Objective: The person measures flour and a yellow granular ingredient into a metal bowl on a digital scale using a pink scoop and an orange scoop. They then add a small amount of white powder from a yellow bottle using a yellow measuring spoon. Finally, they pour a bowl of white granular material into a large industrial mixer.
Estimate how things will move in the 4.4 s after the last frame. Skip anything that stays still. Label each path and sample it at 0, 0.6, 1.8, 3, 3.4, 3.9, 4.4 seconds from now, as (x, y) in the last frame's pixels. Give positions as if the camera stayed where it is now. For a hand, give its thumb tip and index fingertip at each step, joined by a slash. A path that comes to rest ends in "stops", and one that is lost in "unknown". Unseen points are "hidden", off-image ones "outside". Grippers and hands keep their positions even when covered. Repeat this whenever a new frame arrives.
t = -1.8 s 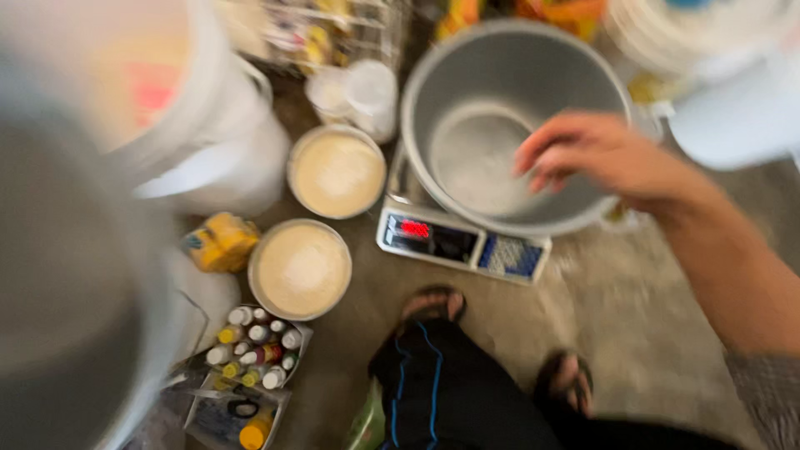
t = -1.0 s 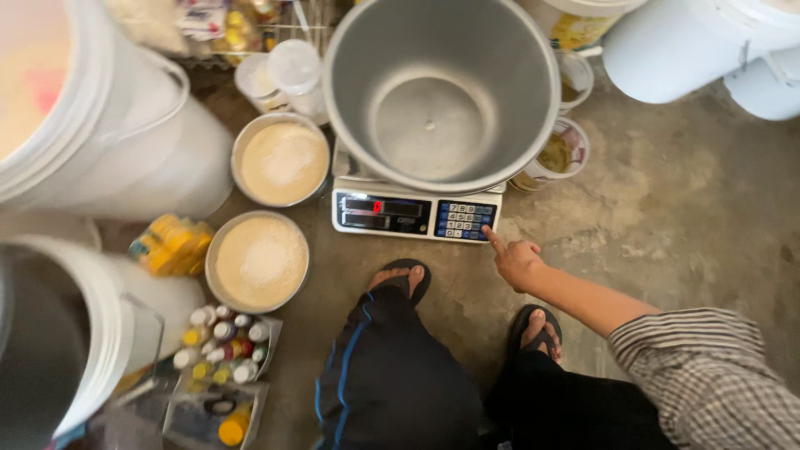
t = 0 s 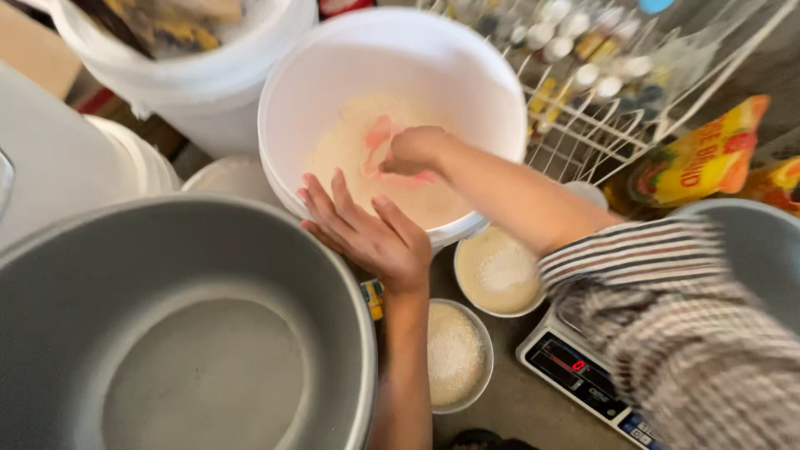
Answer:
pink plastic scoop cup: (388, 153) (400, 192) (501, 85) (555, 110) (355, 136) (374, 183) (411, 110)
left hand: (374, 197)/(333, 177) (375, 199)/(321, 174) (440, 45)/(377, 5) (375, 169)/(324, 129) (325, 167)/(271, 146) (328, 167)/(269, 147) (325, 82)/(271, 62)
right hand: (387, 165)/(403, 164) (392, 203)/(401, 204) (581, 51)/(582, 71) (611, 147)/(611, 132) (371, 178)/(372, 175) (385, 167)/(398, 173) (474, 83)/(480, 105)

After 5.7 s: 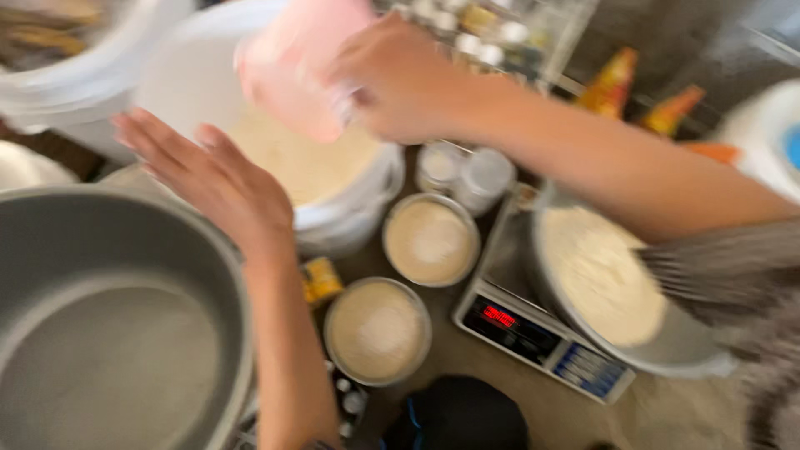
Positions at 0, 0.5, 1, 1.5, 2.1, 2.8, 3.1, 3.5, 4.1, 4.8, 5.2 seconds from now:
pink plastic scoop cup: (304, 69) (364, 178) (292, 154) (297, 102) (694, 174) (523, 68) (265, 106) (307, 198) (290, 123) (691, 168) (676, 216)
left hand: (214, 129)/(145, 114) (225, 133)/(166, 122) (224, 135)/(166, 121) (154, 47)/(114, 38) (612, 151)/(576, 131) (310, 125)/(275, 95) (191, 154)/(145, 141) (191, 161)/(150, 144) (169, 112)/(150, 105) (606, 125)/(573, 103) (622, 163)/(589, 152)
right hand: (364, 112)/(361, 106) (346, 190)/(350, 188) (301, 124)/(316, 138) (354, 59)/(351, 77) (689, 214)/(692, 205) (574, 105)/(596, 103) (297, 143)/(298, 135) (267, 213)/(272, 211) (325, 77)/(335, 94) (708, 187)/(716, 196) (677, 245)/(690, 242)

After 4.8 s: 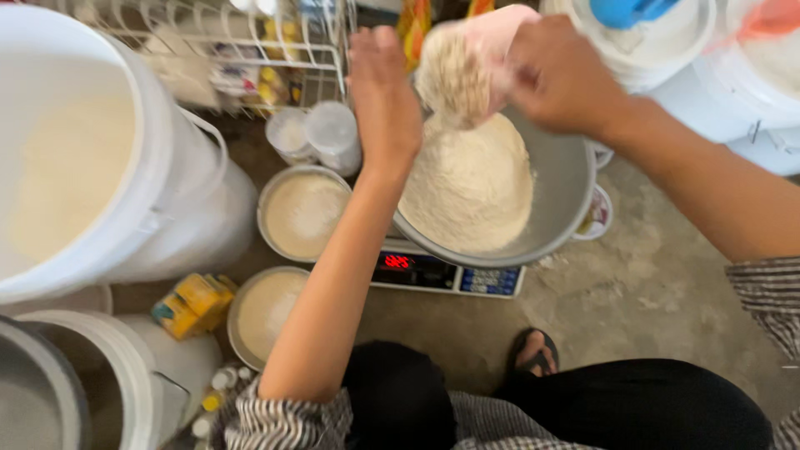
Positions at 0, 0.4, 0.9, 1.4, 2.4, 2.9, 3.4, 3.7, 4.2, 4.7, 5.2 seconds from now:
pink plastic scoop cup: (481, 63) (516, 111) (551, 116) (541, 126) (441, 79) outside (387, 154) (523, 141) (544, 156) (365, 154) (13, 151)
left hand: (383, 44)/(362, 27) (428, 77)/(412, 72) (401, 81)/(392, 78) (390, 86)/(388, 83) (250, 65)/(250, 44) outside (214, 115)/(162, 97) (441, 117)/(417, 99) (401, 100)/(377, 78) outside outside
right hand: (501, 78)/(513, 84) (520, 139)/(530, 131) (593, 103)/(600, 123) (579, 123)/(581, 133) (530, 82)/(524, 86) (62, 155)/(48, 155) unknown

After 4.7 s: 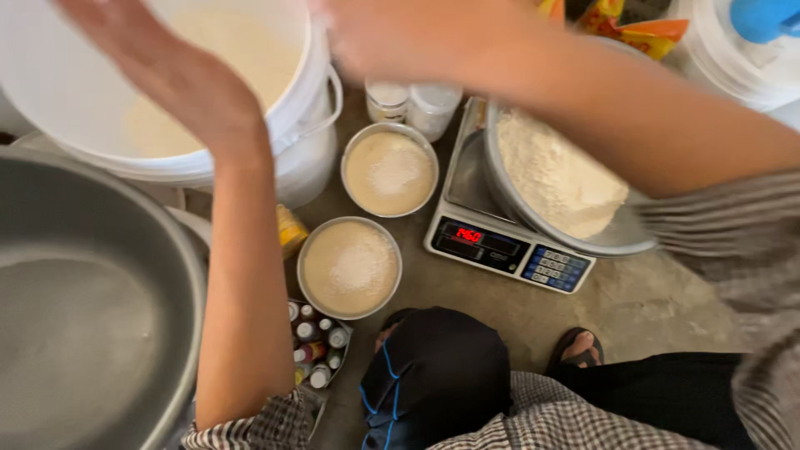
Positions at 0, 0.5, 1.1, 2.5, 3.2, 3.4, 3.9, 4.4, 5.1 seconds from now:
pink plastic scoop cup: (505, 112) (222, 29) (336, 48) hidden hidden hidden hidden hidden hidden
left hand: (136, 17)/outside (127, 38)/(82, 14) outside outside/(769, 117) (774, 223)/(740, 202) (782, 227)/(749, 201) outside/(764, 220) outside/(774, 230) outside/(775, 242)
right hand: (313, 45)/(293, 32) (293, 14)/(298, 23) (659, 46)/(657, 12) outside outside outside outside outside outside

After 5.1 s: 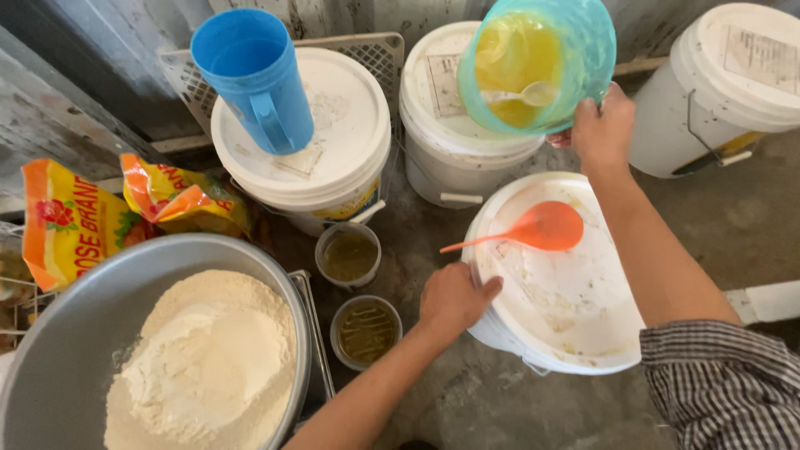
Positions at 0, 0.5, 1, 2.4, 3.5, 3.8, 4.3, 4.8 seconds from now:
stained white bucket lid: (572, 270) (585, 266) (535, 139) (406, 117) (405, 127) stops
orange plastic scoop: (544, 228) (544, 228) (544, 228) (544, 228) (554, 241) (553, 242) (551, 245) (175, 348)
green translucent pitcher: (535, 65) (573, 76) (629, 43) (513, 80) stops
left hand: (500, 284)/(474, 290) (526, 251)/(522, 256) (434, 163)/(439, 154) (358, 169)/(366, 178) (446, 228)/(458, 238) (445, 238)/(448, 244) (433, 224)/(446, 223) (151, 272)/(188, 246)
right hand: (586, 100)/(572, 89) (658, 79)/(653, 70) outside/(748, 6) (423, 75)/(421, 50) (587, 246)/(585, 240) (520, 259)/(518, 258) (611, 238)/(608, 228) (326, 240)/(323, 230)

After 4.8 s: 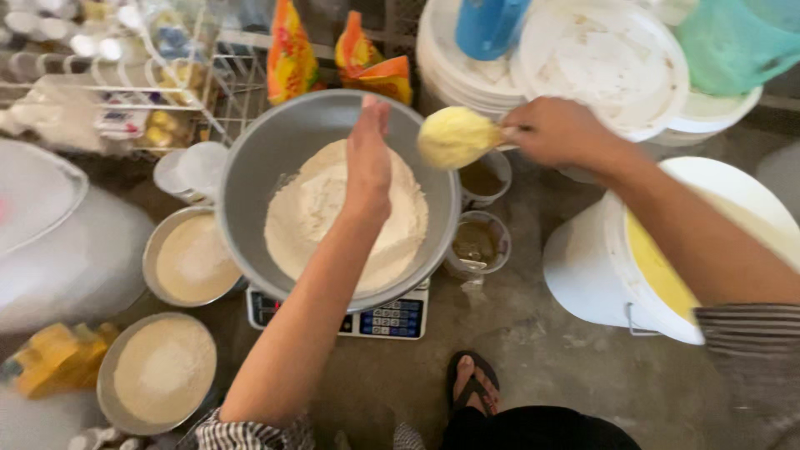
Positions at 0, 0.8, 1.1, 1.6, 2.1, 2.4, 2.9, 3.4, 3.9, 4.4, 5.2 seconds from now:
orange plastic scoop: (459, 138) (668, 240) (605, 264) (697, 223) (445, 148) (360, 162) (355, 160) (376, 159) (369, 167) (371, 169) (394, 168)
left hand: (370, 108)/(383, 105) (608, 156)/(611, 167) (604, 172)/(600, 183) (567, 144)/(572, 158) (300, 120)/(336, 126) (246, 136)/(290, 137) (242, 136)/(287, 137) (241, 137)/(286, 137) (239, 138)/(285, 139) (249, 141)/(293, 142) (262, 143)/(303, 143)
right hand: (507, 138)/(499, 133) (718, 254)/(708, 242) (614, 264)/(616, 265) (759, 237)/(749, 237) (516, 138)/(508, 138) (419, 147)/(417, 144) (415, 148)/(412, 152) (429, 152)/(430, 154) (425, 158)/(425, 161) (428, 163)/(429, 168) (459, 177)/(451, 172)

